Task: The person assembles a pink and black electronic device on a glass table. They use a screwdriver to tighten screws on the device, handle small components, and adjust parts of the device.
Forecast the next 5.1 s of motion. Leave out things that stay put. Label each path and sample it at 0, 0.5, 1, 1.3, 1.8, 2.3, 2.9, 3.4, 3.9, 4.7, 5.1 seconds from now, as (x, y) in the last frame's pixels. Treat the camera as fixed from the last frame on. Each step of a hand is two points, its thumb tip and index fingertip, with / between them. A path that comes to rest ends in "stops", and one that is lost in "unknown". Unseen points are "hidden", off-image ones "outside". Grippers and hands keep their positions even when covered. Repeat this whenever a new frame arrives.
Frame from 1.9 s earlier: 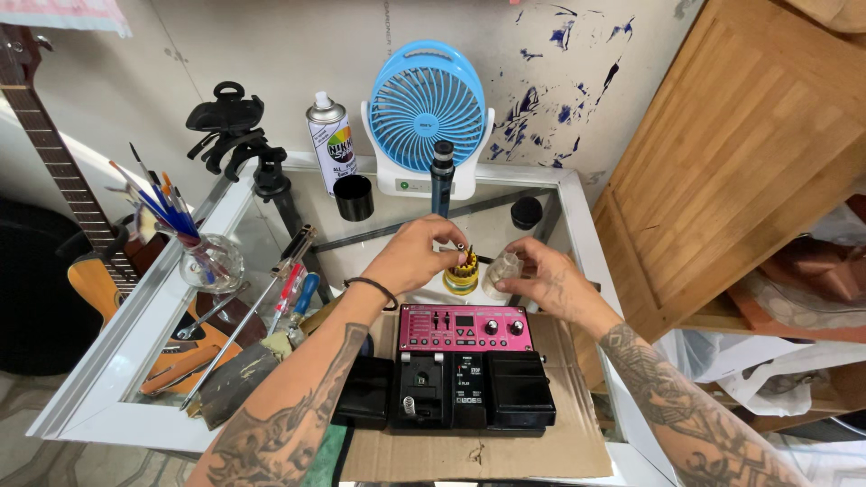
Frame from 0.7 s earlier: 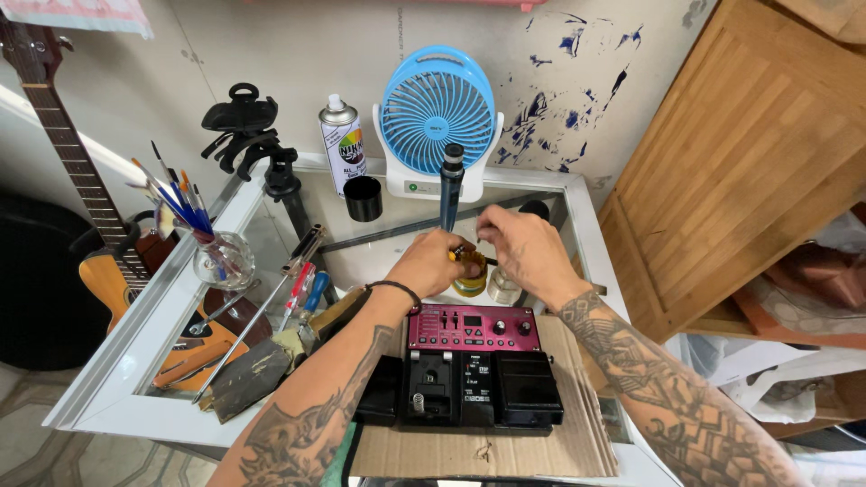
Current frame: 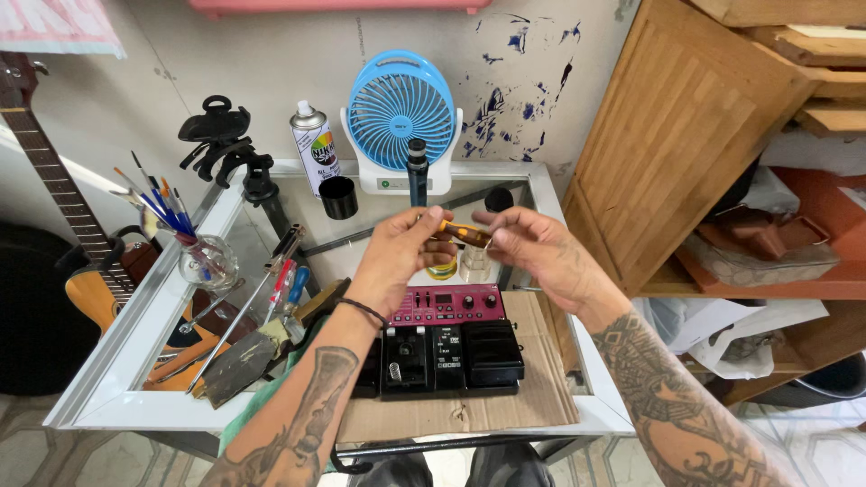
yellow and black screwdriver: (464, 234) (493, 252) (530, 280) (527, 276) (530, 279) (536, 283) (571, 324) (564, 325) (556, 334) hidden hidden
small screwdriver bit: (487, 245) (487, 256) (488, 268) (488, 275) (494, 278) (493, 277) (527, 324) (520, 325) (517, 332) hidden hidden
left hand: (435, 211)/(451, 222) (507, 269)/(506, 234) (461, 259)/(463, 254) (479, 273)/(481, 268) (486, 278)/(487, 272) (485, 274)/(487, 276) (424, 294)/(419, 287) (430, 281)/(422, 277) (420, 272)/(415, 274) stops
right hand: (499, 232)/(493, 234) (511, 254)/(500, 252) (556, 280)/(538, 267) (561, 277)/(541, 265) (557, 283)/(540, 269) (541, 299)/(534, 275) (566, 335)/(558, 319) (557, 335)/(550, 319) (552, 343)/(550, 325) (520, 332)/(518, 325) (519, 332)/(514, 322)

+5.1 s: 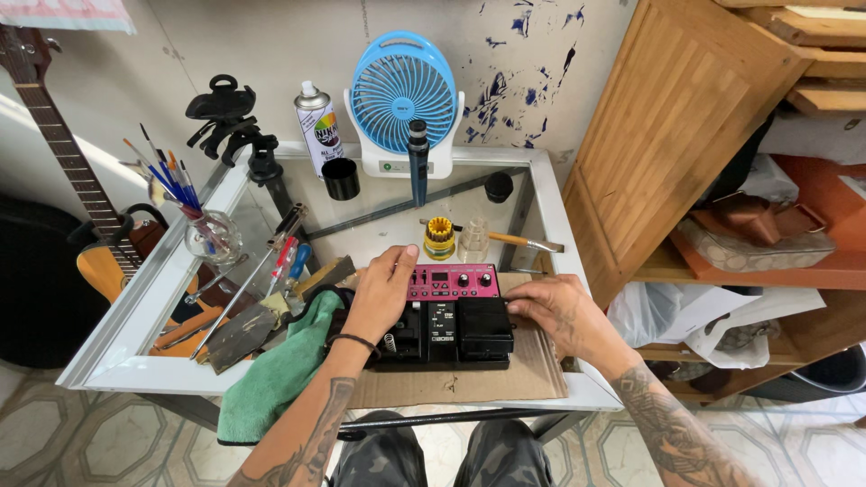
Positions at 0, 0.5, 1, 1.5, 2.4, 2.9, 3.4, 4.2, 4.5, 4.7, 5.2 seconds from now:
silver metal sleeve: hidden hidden hidden hidden (512, 302) (552, 294) (528, 271) (472, 242) (490, 246) (482, 244) (513, 255)
long black screw: (507, 302) (507, 303) (508, 301) (509, 304) (522, 302) (565, 298) (547, 272) (538, 278) (535, 259) (534, 249) (524, 249)
left hand: (413, 246)/(410, 257) (450, 285)/(438, 254) (495, 362)/(491, 306) (496, 364)/(495, 294) (496, 365)/(495, 291) (506, 351)/(500, 299) (513, 283)/(504, 283) (493, 249)/(495, 249) (486, 233)/(490, 239) (494, 237)/(499, 217) (520, 265)/(514, 263)
right hand: (512, 308)/(508, 298) (515, 308)/(513, 300) (512, 311)/(511, 302) (516, 315)/(513, 299) (530, 307)/(529, 299) (572, 309)/(572, 298) (555, 297)/(546, 275) (541, 277)/(531, 286) (551, 257)/(535, 258) (551, 247)/(539, 250) (541, 241)/(529, 242)

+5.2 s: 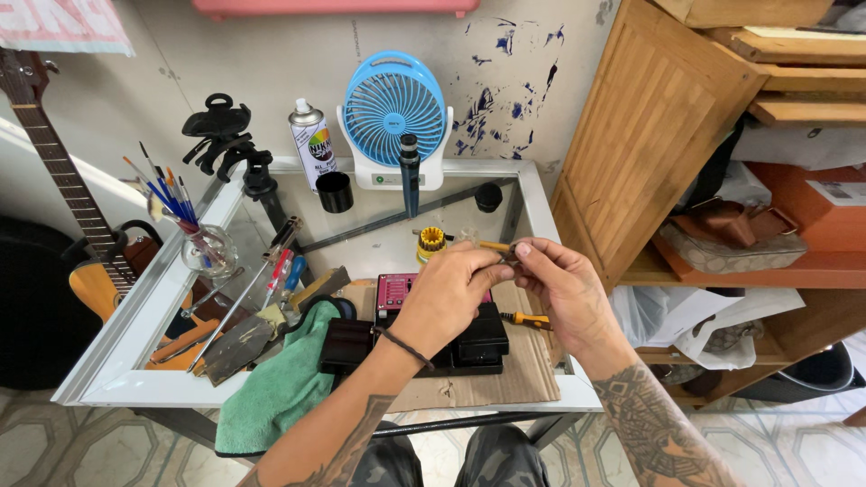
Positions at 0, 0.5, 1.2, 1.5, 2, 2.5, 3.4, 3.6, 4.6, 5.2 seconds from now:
silver metal sleeve: (502, 262) (500, 266) (495, 242) (516, 249) (512, 273) (518, 301) (512, 315) (517, 316) (506, 313) (505, 312)
long black screw: (513, 257) (513, 261) (518, 256) (531, 253) (526, 274) (533, 301) (527, 316) (532, 318) (519, 314) (519, 312)
left hand: (509, 271)/(503, 270) (505, 278)/(503, 275) (508, 249)/(509, 244) (504, 254)/(498, 236) (507, 274)/(506, 266) (492, 336)/(479, 288) (492, 357)/(483, 307) stops
right hand: (529, 248)/(517, 250) (530, 250)/(513, 251) (528, 262)/(506, 260) (545, 258)/(530, 254) (539, 277)/(526, 272) (545, 302)/(534, 299) (541, 313)/(533, 306) (543, 310)/(534, 304) (531, 312)/(524, 316) (529, 312)/(521, 311)

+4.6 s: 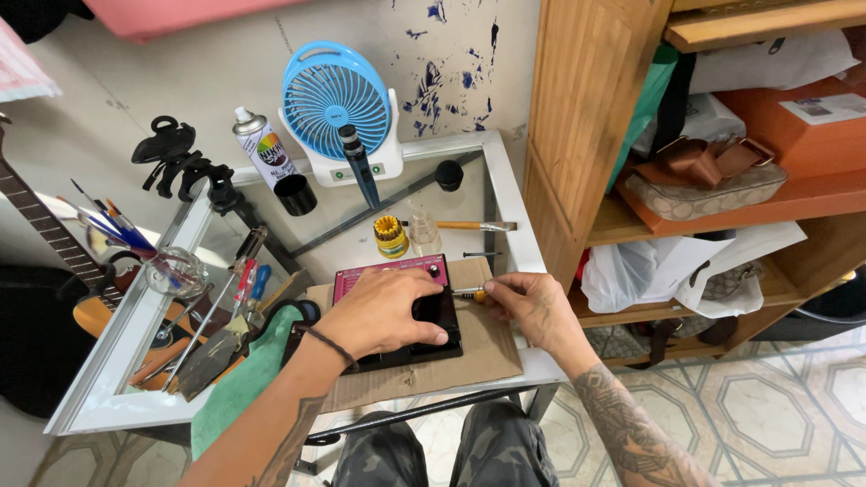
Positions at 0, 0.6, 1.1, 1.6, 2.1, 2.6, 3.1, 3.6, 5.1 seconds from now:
left hand: (441, 342)/(434, 293) (443, 346)/(436, 294) (440, 347)/(434, 298) (439, 345)/(435, 295) (439, 341)/(430, 301) (442, 337)/(436, 289) (442, 337)/(436, 288) (442, 339)/(435, 288) (432, 324)/(427, 284)
right hand: (490, 286)/(487, 291) (489, 287)/(484, 286) (487, 292)/(482, 284) (483, 295)/(485, 286) (479, 296)/(478, 281) (487, 284)/(485, 284) (481, 288)/(478, 285) (471, 301)/(465, 287) (490, 309)/(490, 289)

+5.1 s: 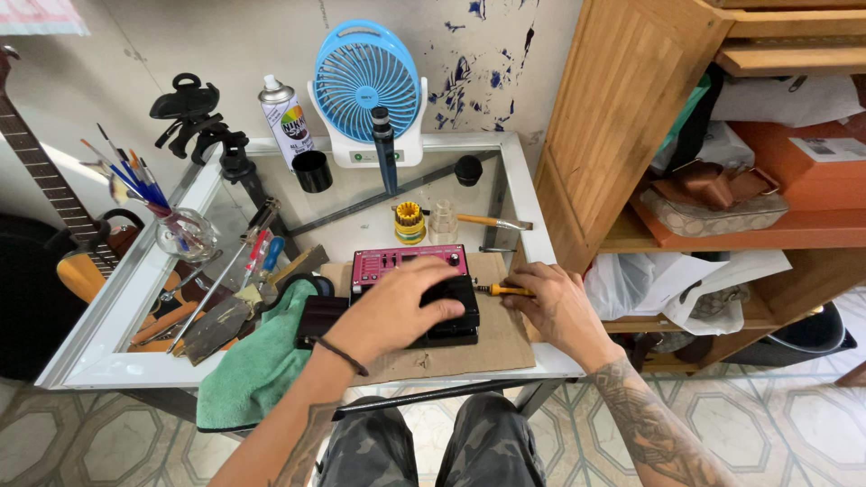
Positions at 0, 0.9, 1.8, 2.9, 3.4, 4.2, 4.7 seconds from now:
yellow and black screwdriver: (511, 291) (523, 280) (517, 281) (507, 284) (497, 282) (492, 282) (504, 284)
right hand: (510, 303)/(510, 284) (522, 286)/(521, 273) (517, 284)/(511, 274) (495, 291)/(491, 277) (492, 285)/(494, 282) (486, 292)/(488, 279) (490, 295)/(496, 281)

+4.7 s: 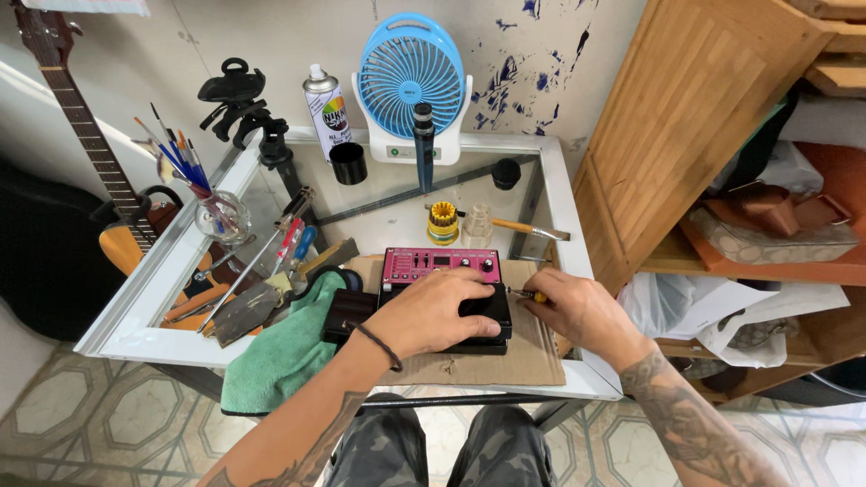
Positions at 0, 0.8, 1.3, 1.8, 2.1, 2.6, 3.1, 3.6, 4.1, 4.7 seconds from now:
left hand: (493, 335)/(485, 293) (493, 333)/(485, 294) (493, 334)/(485, 295) (492, 332)/(483, 293) (493, 332)/(486, 293) (495, 332)/(486, 294) (492, 331)/(485, 292) (474, 343)/(484, 297) (481, 342)/(486, 295) (480, 308)/(487, 289)
right hand: (524, 305)/(533, 291) (528, 307)/(532, 289) (522, 292)/(522, 306) (539, 305)/(530, 283) (526, 292)/(529, 296) (525, 302)/(529, 291) stops

